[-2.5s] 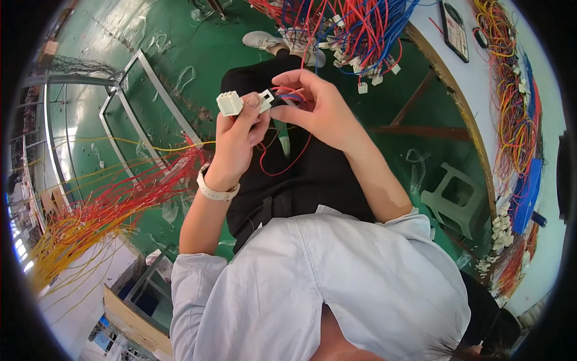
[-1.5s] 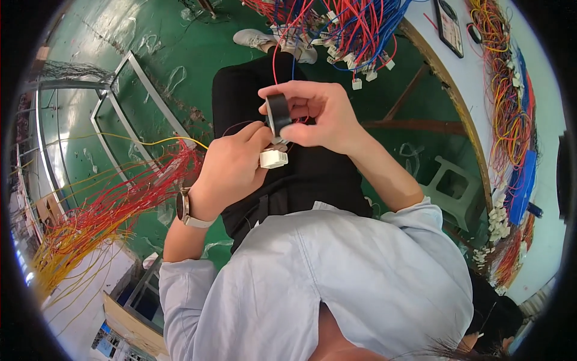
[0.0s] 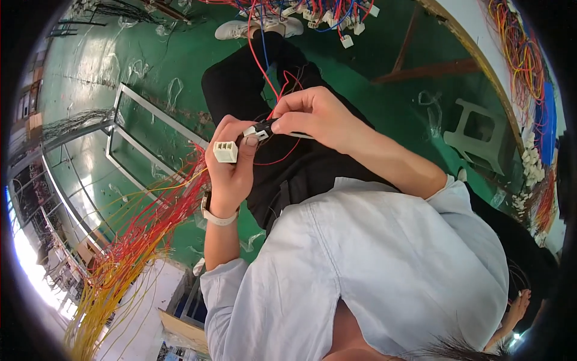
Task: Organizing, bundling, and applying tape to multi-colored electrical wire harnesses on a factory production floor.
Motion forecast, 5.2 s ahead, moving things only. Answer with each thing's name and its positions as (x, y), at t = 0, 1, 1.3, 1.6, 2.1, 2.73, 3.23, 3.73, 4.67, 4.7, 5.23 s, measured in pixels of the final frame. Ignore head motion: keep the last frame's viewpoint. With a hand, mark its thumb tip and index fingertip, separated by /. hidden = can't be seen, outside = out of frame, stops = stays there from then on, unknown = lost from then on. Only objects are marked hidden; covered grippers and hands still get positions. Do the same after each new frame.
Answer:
black electrical tape roll: (298, 134) (296, 144) (300, 131) (297, 121) (272, 98) (297, 123) (307, 129) (259, 98) (286, 112) (284, 111) (279, 98)
multi-colored wire harness with white connectors: (265, 129) (278, 118) (281, 113) (275, 117) (287, 125) (277, 113) (275, 114) (268, 110) (262, 110) (260, 109) (267, 110)
left hand: (255, 131)/(255, 128) (264, 122)/(269, 122) (267, 119)/(276, 122) (256, 118)/(267, 127) (275, 127)/(277, 138) (271, 121)/(265, 123) (257, 118)/(266, 118) (246, 109)/(257, 118) (256, 122)/(252, 117) (255, 120)/(252, 116) (249, 113)/(266, 124)
right hand: (276, 127)/(275, 128) (286, 128)/(287, 131) (290, 123)/(286, 113) (292, 132)/(276, 106) (296, 126)/(274, 95) (296, 124)/(272, 100) (290, 120)/(280, 115) (274, 111)/(273, 83) (287, 97)/(269, 96) (286, 96)/(268, 97) (276, 108)/(265, 80)

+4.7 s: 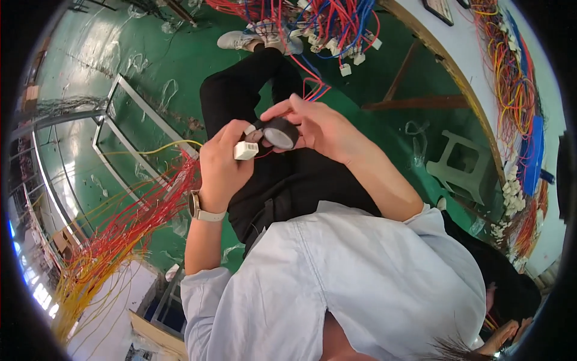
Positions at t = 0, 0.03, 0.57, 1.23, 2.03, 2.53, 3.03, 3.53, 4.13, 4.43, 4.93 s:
black electrical tape roll: (280, 134) (279, 133) (276, 118) (287, 143) (282, 152) (254, 126) (265, 115) (266, 104) (280, 149) (285, 141) (258, 120)
multi-colored wire harness with white connectors: (258, 128) (256, 127) (263, 129) (265, 133) (263, 149) (264, 152) (277, 145) (273, 143) (267, 137) (272, 145) (272, 152)
left hand: (250, 139)/(247, 133) (249, 137)/(247, 132) (246, 130)/(260, 142) (251, 130)/(256, 146) (246, 148)/(249, 161) (242, 155)/(247, 169) (271, 155)/(269, 142) (274, 150)/(269, 146) (260, 152)/(254, 145) (265, 149)/(259, 146) (263, 158)/(269, 160)
right hand: (284, 119)/(266, 115) (283, 118)/(265, 116) (271, 127)/(265, 99) (285, 121)/(265, 111) (277, 158)/(265, 143) (284, 138)/(252, 114) (265, 131)/(258, 108) (265, 115)/(261, 92) (274, 139)/(264, 126) (284, 157)/(275, 138) (285, 140)/(262, 118)

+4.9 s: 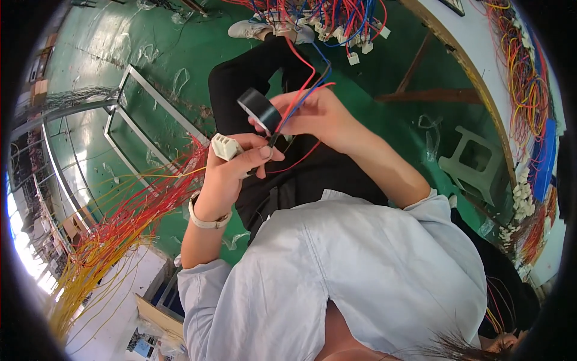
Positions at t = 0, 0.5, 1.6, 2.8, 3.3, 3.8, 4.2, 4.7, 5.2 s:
black electrical tape roll: (260, 108) (272, 111) (296, 133) (285, 87) (295, 109) (302, 114) (265, 112) (266, 97) (300, 132)
multi-colored wire harness with white connectors: (273, 140) (265, 157) (286, 160) (283, 126) (271, 110) (274, 118) (267, 130) (275, 133) (281, 132)
left hand: (264, 146)/(270, 148) (249, 172)/(255, 177) (277, 163)/(278, 177) (276, 126)/(277, 141) (265, 110)/(270, 118) (265, 123)/(266, 130) (263, 129)/(269, 142) (268, 138)/(275, 151) (273, 140)/(271, 134)
right hand: (286, 128)/(264, 106) (278, 134)/(265, 84) (304, 163)/(285, 128) (292, 116)/(280, 90) (303, 113)/(271, 97) (302, 126)/(288, 98) (289, 103)/(267, 101) (282, 122)/(265, 90) (289, 147)/(281, 130)

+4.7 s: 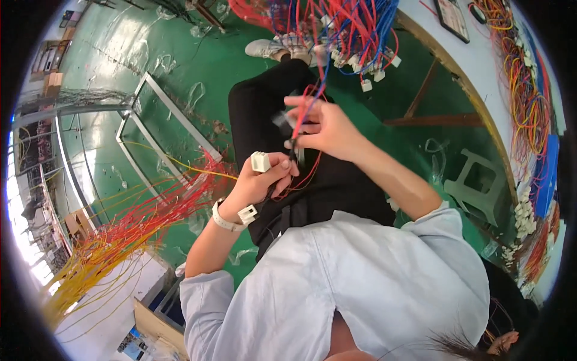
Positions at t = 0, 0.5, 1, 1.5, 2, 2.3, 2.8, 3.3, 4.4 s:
black electrical tape roll: (285, 121) (315, 157) (293, 131) (334, 137) (322, 147) (317, 140) (318, 156) (311, 108) hidden
multi-colored wire harness with white connectors: (292, 155) (298, 156) (313, 152) (308, 147) (291, 142) (304, 134) (300, 142) (298, 150) (254, 206)
left hand: (285, 159)/(291, 172) (291, 162)/(288, 156) (306, 157)/(310, 178) (294, 149)/(298, 171) (280, 143)/(286, 161) (299, 128)/(304, 149) (291, 135)/(293, 157) (292, 143)/(292, 167) (234, 210)/(234, 228)
right hand: (298, 145)/(284, 114) (305, 169)/(299, 153) (310, 143)/(292, 114) (331, 160)/(304, 124) (344, 145)/(331, 139) (320, 155)/(304, 117) (335, 154)/(321, 150) (312, 131)/(303, 106) (477, 115)/(475, 113)

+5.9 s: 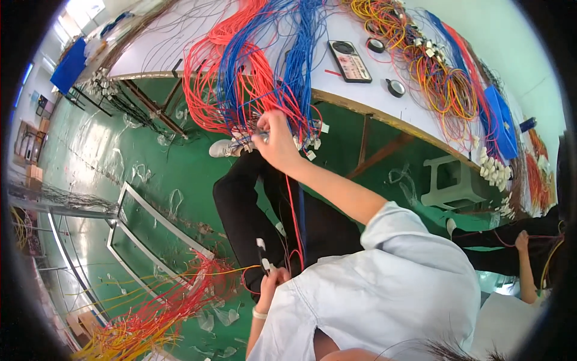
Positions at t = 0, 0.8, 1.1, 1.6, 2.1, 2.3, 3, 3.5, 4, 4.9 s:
multi-colored wire harness with white connectors: (290, 262) (279, 240) (265, 212) (305, 195) (296, 187) (306, 192) (287, 243) (280, 252) (287, 280) (271, 205)
left hand: (271, 264)/(279, 278) (230, 223)/(243, 205) (214, 191)/(223, 192) (293, 186)/(301, 170) (283, 189)/(291, 186) (284, 158)/(304, 151) (270, 237)/(282, 232) (264, 243)/(282, 245) (303, 301)/(308, 296) (261, 191)/(269, 199)
right hand: (259, 135)/(265, 123) (303, 279)/(299, 279) (378, 199)/(378, 197) (333, 194)/(338, 208) (419, 189)/(417, 200) (394, 221)/(394, 228) (284, 141)/(272, 152) (283, 182)/(276, 182) (150, 212)/(157, 229) (192, 199)/(191, 197)

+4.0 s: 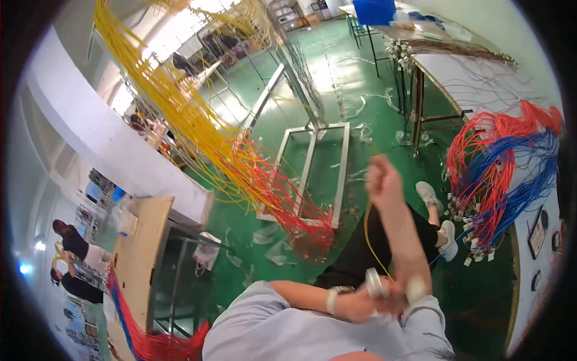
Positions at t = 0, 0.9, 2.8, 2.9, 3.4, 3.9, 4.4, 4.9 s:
multi-colored wire harness with white connectors: (389, 282) (422, 248) (426, 247) (425, 248) (399, 260) (428, 259) (453, 240) (448, 222)
left hand: (387, 297)/(390, 300) (422, 237)/(419, 247) (422, 251)/(416, 258) (422, 254)/(414, 261) (420, 267)/(427, 263) (415, 239)/(417, 243) (459, 218)/(470, 221) (449, 207)/(461, 210)
right hand: (380, 156)/(372, 168) (408, 185)/(405, 184) (399, 139)/(396, 142) (402, 158)/(406, 153) (393, 176)/(407, 173) (479, 169)/(469, 165) (469, 223)/(474, 216) (455, 221)/(459, 219)

